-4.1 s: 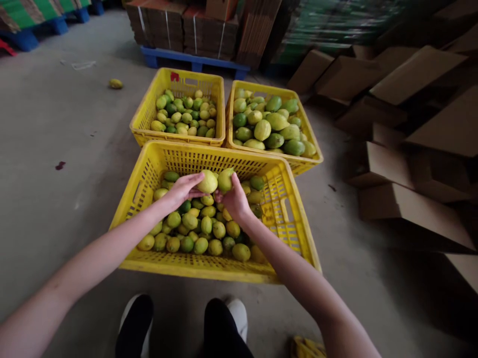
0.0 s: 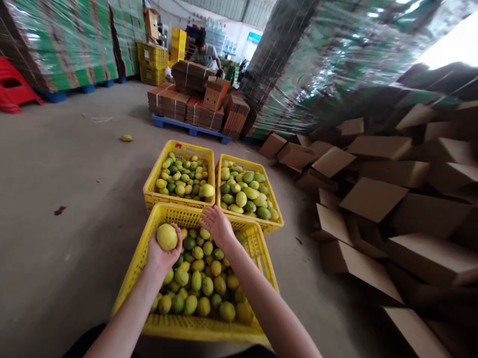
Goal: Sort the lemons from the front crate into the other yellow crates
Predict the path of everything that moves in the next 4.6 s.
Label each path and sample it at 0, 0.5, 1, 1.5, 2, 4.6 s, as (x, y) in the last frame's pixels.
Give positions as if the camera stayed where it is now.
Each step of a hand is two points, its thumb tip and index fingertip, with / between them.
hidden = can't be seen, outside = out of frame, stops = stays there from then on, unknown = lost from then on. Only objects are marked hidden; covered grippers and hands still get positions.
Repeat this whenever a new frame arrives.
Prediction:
yellow lemon: (167, 237) (181, 251) (224, 203) (240, 177) hidden hidden
left hand: (162, 229)/(168, 223) (179, 242)/(184, 238) (228, 199)/(229, 199) (242, 184)/(244, 183) (170, 248)/(170, 252) (174, 287)/(170, 278)
right hand: (213, 208)/(206, 206) (217, 242)/(210, 237) (244, 243)/(238, 248) (243, 242)/(242, 244) (258, 239)/(263, 236) (255, 227)/(249, 226)

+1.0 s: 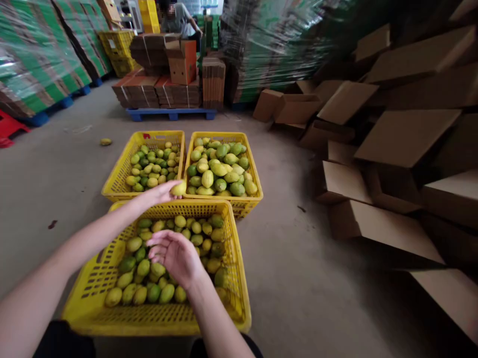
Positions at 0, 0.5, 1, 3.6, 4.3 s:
yellow lemon: (178, 188) (198, 155) hidden hidden hidden
round green lemon: hidden hidden hidden (174, 223) (153, 236)
left hand: (181, 183)/(184, 182) (203, 161)/(205, 160) (132, 243)/(129, 247) (138, 279)/(130, 272) (122, 241)/(130, 220)
right hand: (165, 232)/(153, 238) (170, 229)/(164, 233) (201, 221)/(204, 218) (182, 211)/(177, 210) (154, 224)/(154, 223)

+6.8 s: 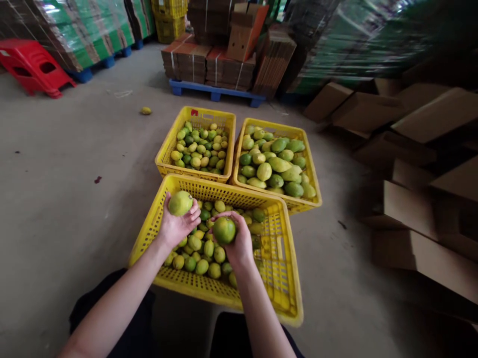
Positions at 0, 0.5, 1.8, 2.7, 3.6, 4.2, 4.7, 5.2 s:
round green lemon: (224, 230) (237, 232) (207, 216) (202, 213) (196, 217) (190, 221) (178, 209) (172, 211)
pale yellow-green lemon: (180, 204) (205, 219) (228, 221) (224, 223) (229, 228) (222, 230) (208, 228) hidden
left hand: (174, 189)/(190, 201) (201, 229)/(201, 204) (207, 214)/(208, 204) (204, 222)/(204, 197) (191, 206)/(202, 204) (188, 204)/(189, 204) (177, 199)/(175, 199) (171, 197)/(168, 197)
right hand: (231, 210)/(219, 216) (249, 219)/(233, 220) (217, 218)/(214, 202) (207, 230)/(218, 217) (232, 212)/(227, 209) (229, 212)/(228, 213) (212, 218)/(211, 217) (218, 206)/(219, 203)

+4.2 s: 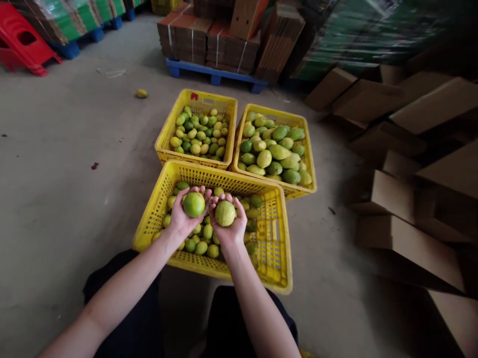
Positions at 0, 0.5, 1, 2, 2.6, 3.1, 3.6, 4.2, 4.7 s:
round green lemon: (194, 205) (182, 193) (177, 195) hidden (266, 132) hidden hidden hidden hidden
pale yellow-green lemon: (225, 213) (211, 212) hidden hidden hidden hidden hidden hidden hidden
left hand: (192, 188)/(193, 188) (180, 184)/(179, 184) (175, 182)/(173, 181) unknown
right hand: (232, 197)/(231, 197) (215, 203)/(214, 202) (222, 190)/(223, 187) (247, 224)/(247, 223) (259, 226)/(259, 225) (256, 214)/(259, 213) (247, 207)/(249, 204) (250, 219)/(252, 218) (239, 220)/(240, 219)

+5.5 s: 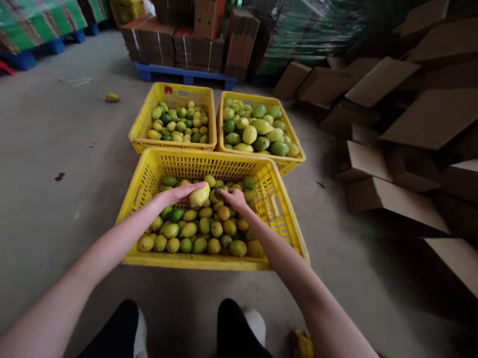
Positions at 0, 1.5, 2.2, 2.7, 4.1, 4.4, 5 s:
bumpy yellow lemon: (199, 194) (201, 173) (192, 183) (217, 186) (226, 189) (226, 194) (222, 186)
bumpy green lemon: (221, 192) (220, 182) (206, 186) (207, 182) (189, 184) (190, 184) (196, 184)
left hand: (205, 183)/(207, 195) (199, 174)/(201, 171) (188, 167)/(203, 175) (205, 181)/(209, 181) (189, 170)/(195, 177) (186, 170)/(198, 173) (193, 174)/(204, 181)
right hand: (219, 190)/(224, 194) (210, 192)/(227, 174) (202, 198)/(208, 177) (204, 199)/(209, 181) (232, 176)/(221, 179) (228, 177)/(218, 180) (227, 177)/(218, 183)

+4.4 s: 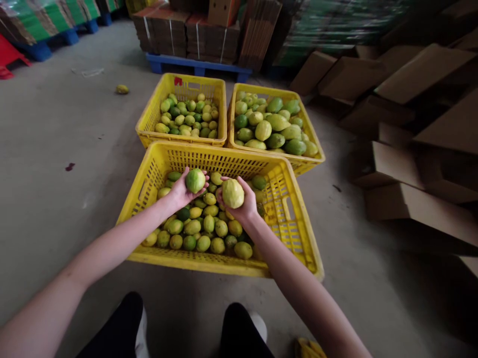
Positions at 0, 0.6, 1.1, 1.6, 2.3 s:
bumpy yellow lemon: (233, 193) (229, 185) (225, 184) (226, 180) (229, 194)
bumpy green lemon: (195, 181) (201, 181) (206, 180) (205, 178) (194, 182)
left hand: (192, 166)/(204, 169) (198, 171)/(210, 178) (213, 191)/(212, 171) (204, 187)/(207, 166) (195, 166)/(205, 173)
right hand: (236, 175)/(225, 178) (235, 175)/(225, 181) (220, 193)/(225, 177) (220, 190)/(233, 174) (236, 173)/(222, 181)

